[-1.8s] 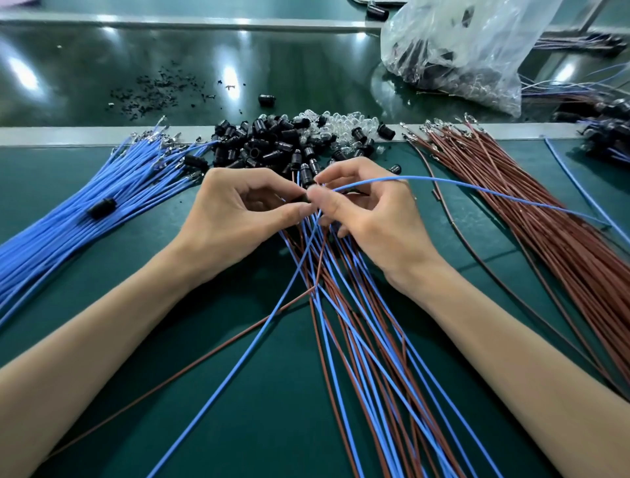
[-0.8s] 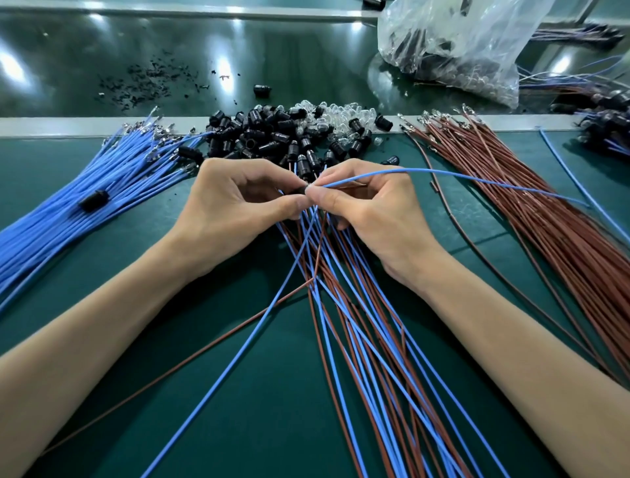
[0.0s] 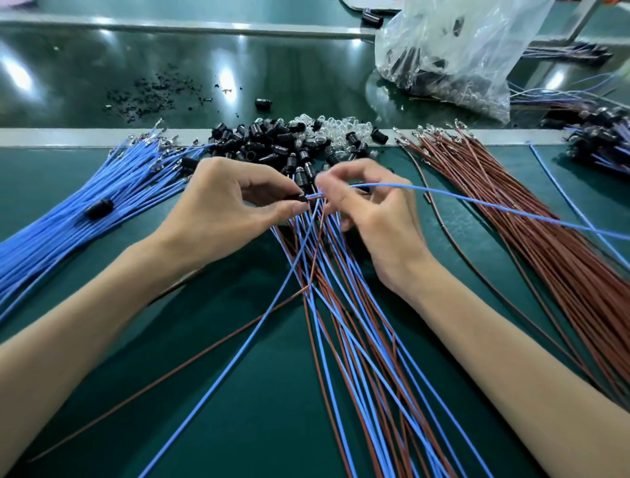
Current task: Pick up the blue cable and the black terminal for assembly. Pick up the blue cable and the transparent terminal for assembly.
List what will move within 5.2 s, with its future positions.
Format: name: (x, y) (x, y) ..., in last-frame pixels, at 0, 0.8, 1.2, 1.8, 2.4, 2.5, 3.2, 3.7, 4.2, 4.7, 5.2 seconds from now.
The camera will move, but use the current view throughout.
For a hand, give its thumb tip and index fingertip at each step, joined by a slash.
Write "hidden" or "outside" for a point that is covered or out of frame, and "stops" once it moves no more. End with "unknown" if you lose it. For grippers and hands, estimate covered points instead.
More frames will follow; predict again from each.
blue cable with metal tip: (458, 197) (403, 181) (382, 172) (347, 188) (305, 192) (303, 186) (304, 195) (102, 282) (94, 281) stops
brown cable with metal tip: (177, 286) (155, 270) (160, 265) (165, 263) (308, 200) (308, 195) (177, 264) (38, 337) (31, 335) (38, 332) (33, 337)
black terminal housing: (296, 197) (276, 188) (278, 183) (289, 196) (278, 198) (274, 190) hidden hidden (262, 207) stops
small transparent terminal: hidden hidden hidden hidden hidden hidden hidden hidden hidden (351, 140) (346, 204)
left hand: (306, 206)/(306, 190) (286, 196)/(285, 183) (288, 195)/(285, 180) (293, 206)/(295, 193) (284, 208)/(293, 196) (277, 201)/(289, 189) (305, 204)/(316, 194) (315, 209)/(315, 207) (305, 204)/(302, 211) (306, 208)/(302, 213) (309, 203)/(305, 211)
right hand: (318, 176)/(326, 182) (343, 157)/(339, 170) (350, 157)/(339, 178) (311, 188)/(322, 193) (330, 178)/(326, 175) (328, 183)/(326, 181) (304, 197)/(311, 178) (307, 205)/(305, 200) (338, 158)/(331, 151) (359, 139)/(341, 141) (350, 215)/(343, 204)

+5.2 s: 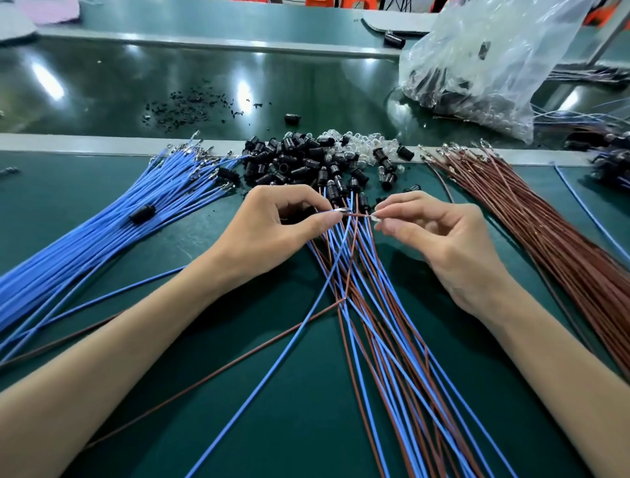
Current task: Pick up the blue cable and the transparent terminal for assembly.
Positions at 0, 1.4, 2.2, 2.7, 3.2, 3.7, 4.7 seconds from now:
blue cable with metal tip: (138, 283) (162, 279) (186, 272) (176, 276) (150, 286) (157, 283) (173, 279)
brown cable with metal tip: (84, 332) (144, 286) (158, 282) (158, 283) (137, 291) (139, 291) (145, 290)
black terminal housing: (298, 216) (310, 231) (307, 229) hidden hidden hidden hidden
small transparent terminal: (376, 218) (368, 227) (359, 237) (359, 230) (353, 225) (356, 225) (359, 219)
left hand: (341, 215)/(337, 223) (352, 232)/(356, 242) (358, 228)/(356, 242) (359, 227)/(357, 239) (351, 216)/(355, 237) (353, 219)/(352, 235) (358, 218)/(356, 234)
right hand: (379, 229)/(374, 217) (373, 219)/(365, 207) (361, 245)/(353, 215) (367, 221)/(359, 219) (365, 219)/(359, 211) (366, 216)/(353, 214) (366, 220)/(359, 206)

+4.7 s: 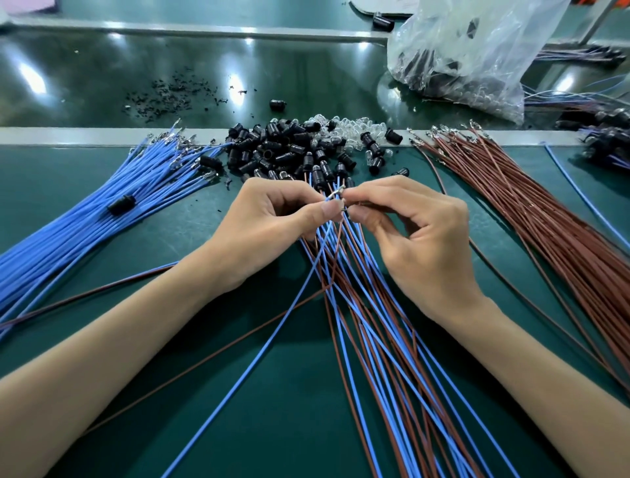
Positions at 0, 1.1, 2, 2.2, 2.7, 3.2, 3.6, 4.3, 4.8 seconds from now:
blue cable with metal tip: (153, 270) (159, 276) (306, 236) (307, 233) (299, 242) (184, 251) (203, 251) (346, 202) (309, 222)
brown cable with metal tip: (123, 282) (144, 282) (96, 291) (294, 243) (291, 248) (169, 258) (183, 258) (347, 207) hidden
black terminal housing: hidden hidden hidden hidden hidden hidden (256, 238) (330, 208) (339, 215)
small transparent terminal: (345, 203) (358, 197) (356, 207) (352, 210) (345, 222) (369, 197) (380, 187) (366, 200) (359, 210)
left hand: (344, 201)/(342, 219) (343, 187)/(349, 191) (345, 210)/(342, 225) (346, 217)/(334, 234) (336, 233)/(325, 246) (294, 254)/(307, 250) (255, 262)/(264, 250) (326, 223)/(315, 225) (336, 203)/(326, 229)
right hand: (353, 204)/(345, 189) (351, 201)/(371, 181) (350, 212)/(365, 198) (346, 214)/(361, 202) (336, 229)/(340, 197) (360, 202)/(371, 176) (374, 189)/(389, 167) (356, 208)/(369, 183) (344, 220)/(359, 194)

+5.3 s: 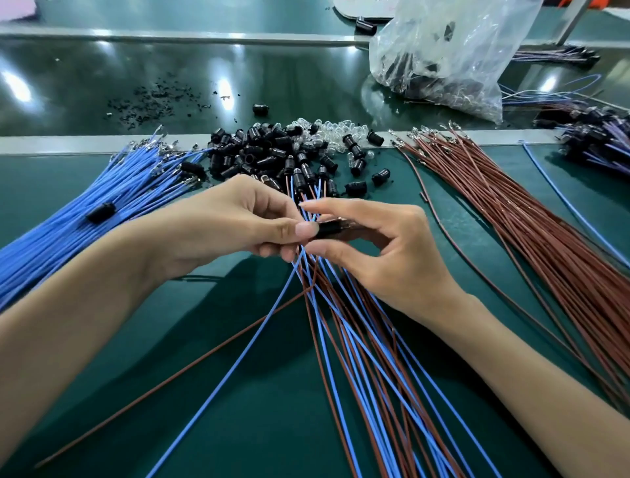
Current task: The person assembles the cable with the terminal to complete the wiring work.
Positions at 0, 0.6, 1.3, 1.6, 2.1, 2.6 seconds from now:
blue cable with metal tip: (290, 237) (231, 256) (242, 270) (359, 272) (335, 304) hidden
brown cable with metal tip: hidden (307, 239) (222, 279) (354, 282) (331, 304) hidden
black terminal housing: (329, 227) (358, 197) (385, 169) (359, 86) (318, 164) (330, 168)
small transparent terminal: (348, 224) hidden hidden hidden (316, 157) (329, 157)
left hand: (322, 234)/(311, 254) (315, 242)/(294, 260) (324, 231)/(314, 265) (385, 242)/(383, 297) (323, 250)/(284, 277) (373, 336)/(358, 362)
right hand: (308, 242)/(305, 205) (312, 238)/(317, 234) (368, 168)/(380, 152) (342, 90)/(357, 87) (306, 161)/(319, 148) (334, 260)/(363, 283)

